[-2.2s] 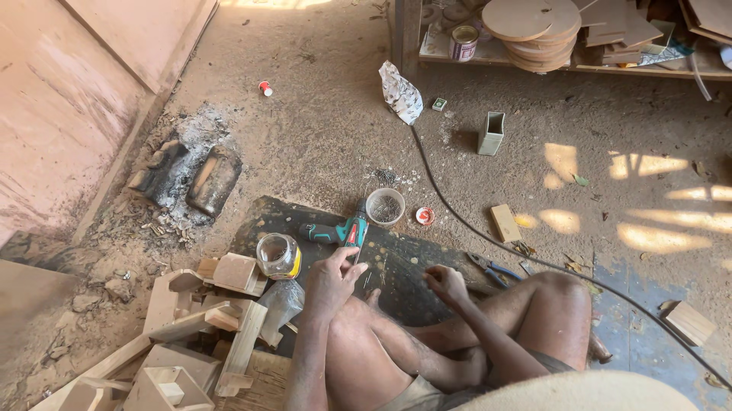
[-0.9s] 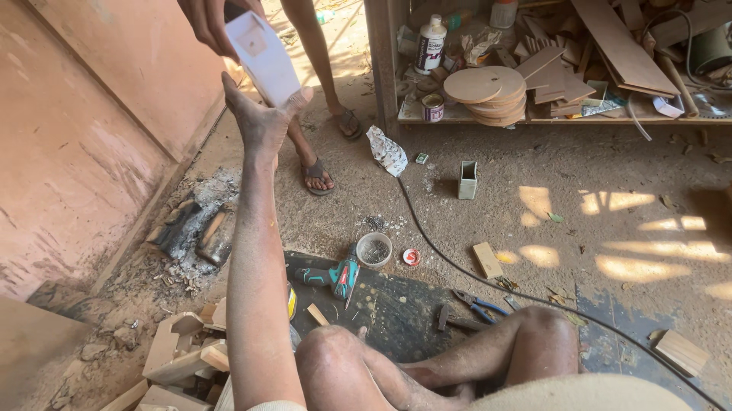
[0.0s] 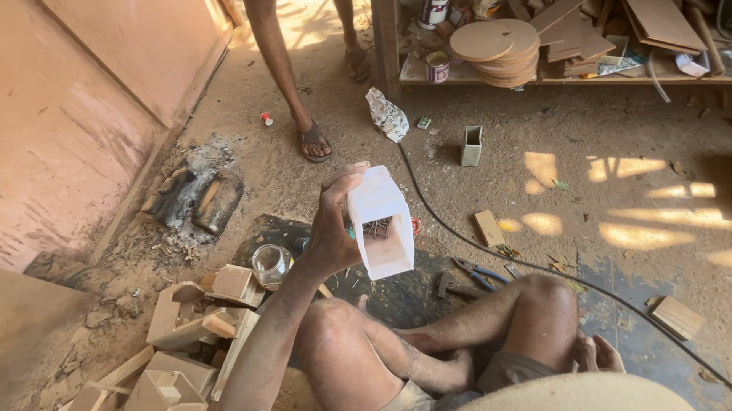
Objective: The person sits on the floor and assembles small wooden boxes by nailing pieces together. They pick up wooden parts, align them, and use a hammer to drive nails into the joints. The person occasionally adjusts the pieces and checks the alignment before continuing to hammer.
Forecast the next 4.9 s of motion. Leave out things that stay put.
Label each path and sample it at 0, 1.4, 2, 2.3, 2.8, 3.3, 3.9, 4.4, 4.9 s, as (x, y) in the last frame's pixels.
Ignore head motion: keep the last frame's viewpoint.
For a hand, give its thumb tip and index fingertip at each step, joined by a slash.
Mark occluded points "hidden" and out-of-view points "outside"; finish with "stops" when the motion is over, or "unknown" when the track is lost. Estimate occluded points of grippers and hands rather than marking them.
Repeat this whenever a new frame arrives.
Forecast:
white plastic nail container: (381, 223) (627, 381) (635, 377) stops
left hand: (395, 231)/(357, 182) (432, 307)/(449, 249) (430, 310)/(444, 255) (443, 306)/(456, 255) (451, 304)/(456, 266) (474, 331)/(480, 292) (461, 329)/(471, 290) (468, 334)/(475, 296) (466, 308)/(466, 267)
right hand: (602, 339)/(613, 335) (640, 390)/(639, 404) outside outside (580, 292)/(583, 279) (500, 272)/(495, 274) (556, 284)/(589, 268) outside (554, 279)/(544, 261)

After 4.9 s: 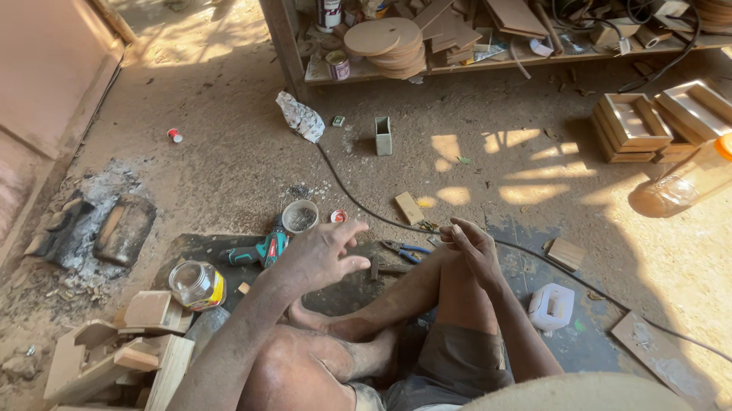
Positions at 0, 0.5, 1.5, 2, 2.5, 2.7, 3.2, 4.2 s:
thin pen with red tip: hidden hidden (289, 245) (289, 265) stops
left hand: (367, 265)/(363, 227) (299, 264)/(283, 239) (293, 247)/(275, 226) (278, 241)/(264, 234) (299, 288)/(296, 287) (295, 272)/(295, 274) (315, 226)/(306, 215) (342, 279)/(335, 269)
right hand: (456, 228)/(449, 217) (398, 259)/(400, 243) (413, 273)/(413, 259) (415, 275)/(416, 261) (415, 276)/(416, 264) (415, 277)/(416, 265) (417, 281)/(419, 267) (413, 287)/(416, 273)

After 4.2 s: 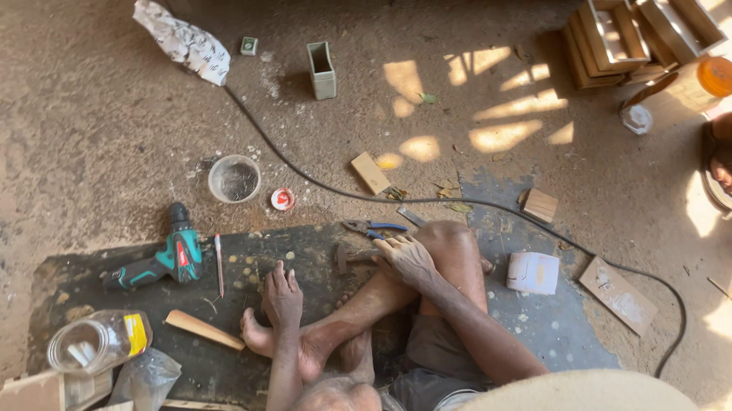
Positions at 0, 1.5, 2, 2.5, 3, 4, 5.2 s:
wooden box assembly with cross strip: hidden (647, 261) (630, 263) (632, 262) (671, 276) (303, 258) (277, 266)
left hand: (292, 267)/(280, 256) (292, 274)/(281, 264) (290, 277)/(279, 267) (289, 277)/(279, 266) (292, 272)/(283, 259) (315, 275)/(314, 253) (284, 253)/(276, 258)
right hand: (376, 260)/(378, 242) (484, 240)/(498, 224) (616, 257)/(629, 281) (602, 249)/(596, 253) (644, 297)/(631, 277) (349, 264)/(334, 275) (323, 280)/(311, 279)

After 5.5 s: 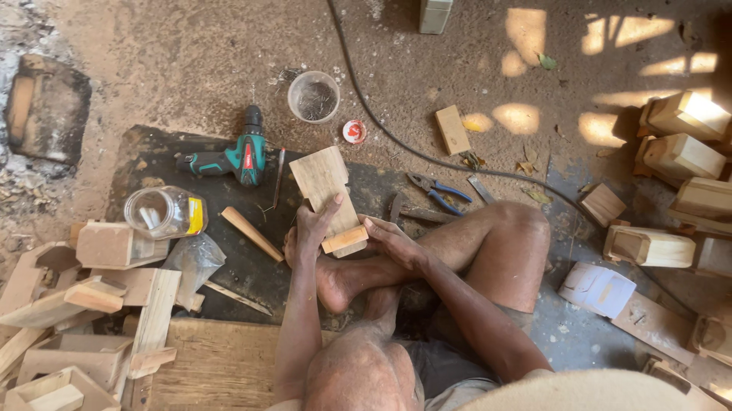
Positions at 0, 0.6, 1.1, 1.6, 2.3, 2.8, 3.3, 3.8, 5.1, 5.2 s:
wooden box assembly with cross strip: (328, 200) (332, 198) (332, 196) (334, 207) (312, 186) (332, 188) (337, 188) stops
small rectangular wooden block: (452, 129) (452, 129) (452, 129) (452, 125) (363, 191) (365, 209) hidden hidden hidden hidden
left hand: (341, 196)/(333, 198) (347, 204)/(330, 192) (340, 210)/(326, 198) (340, 221)/(331, 209) (310, 197)/(309, 184) (335, 197)/(331, 188) (338, 194)/(337, 192) (339, 200)/(336, 194) (346, 197)/(344, 189) (346, 197)/(345, 190)
right hand: (368, 222)/(354, 219) (355, 243)/(351, 213) (356, 239)/(356, 218) (437, 146)/(469, 116) (363, 211)/(367, 188) (366, 218)/(357, 201) (362, 219)/(357, 204) (360, 216)/(358, 202) (379, 233)/(362, 183) (379, 231)/(364, 177)

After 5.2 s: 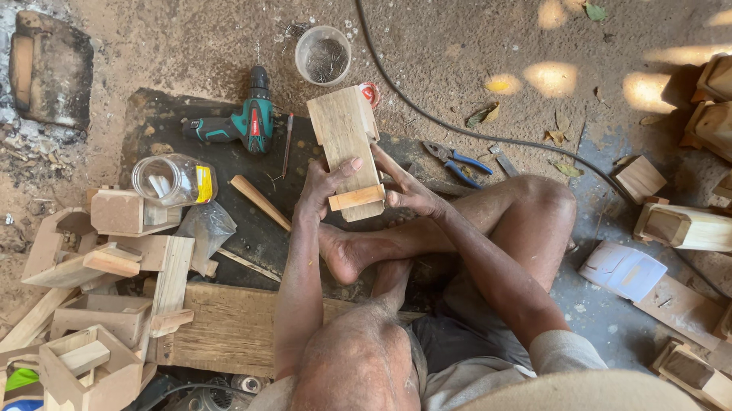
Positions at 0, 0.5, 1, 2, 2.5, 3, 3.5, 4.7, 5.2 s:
hammer with wooden handle: (445, 188) (445, 188) (445, 188) (445, 188) (445, 188) (445, 188) (445, 188) (433, 168) (475, 141)
left hand: (356, 164)/(355, 156) (359, 162)/(358, 156) (324, 178)/(318, 178) (359, 214)/(351, 211) (359, 209)/(357, 211) (362, 209)/(356, 210) (364, 210)/(359, 208) (371, 208)/(358, 206) (374, 208)/(360, 205)
right hand: (389, 202)/(375, 142) (364, 201)/(370, 148) (366, 199)/(370, 146) (368, 196)/(372, 146) (366, 198)/(373, 147) (366, 197)/(371, 148) (366, 199)/(372, 147) (435, 178)/(444, 164) (472, 161)/(474, 134)

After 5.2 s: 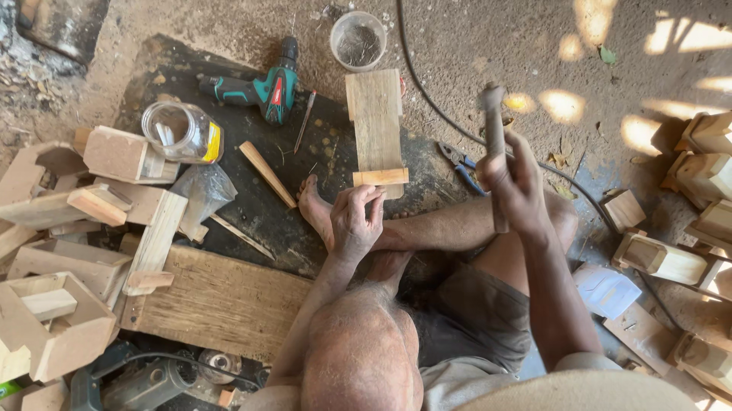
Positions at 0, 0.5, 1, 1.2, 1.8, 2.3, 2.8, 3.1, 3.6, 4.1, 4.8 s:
hammer with wooden handle: (495, 143) (437, 190) (417, 206) (419, 201) (431, 177) (399, 152) (403, 151) (423, 189) (409, 203) (406, 137) (410, 133)
left hand: (383, 193)/(372, 186) (382, 194)/(372, 186) (381, 197)/(370, 187) (383, 195)/(373, 188) (381, 192)/(371, 186) (381, 193)/(370, 183) (384, 193)/(369, 179) (385, 192)/(371, 179) (378, 193)/(368, 178) (379, 189)/(365, 174) (376, 147)/(349, 125)
right hand: (492, 159)/(496, 135) (449, 225)/(456, 180) (440, 231)/(431, 194) (439, 228)/(435, 191) (428, 213)/(443, 184) (392, 186)/(409, 162) (401, 184)/(416, 159) (439, 224)/(441, 185) (441, 228)/(423, 198) (390, 167)/(404, 151) (394, 165)/(403, 147)

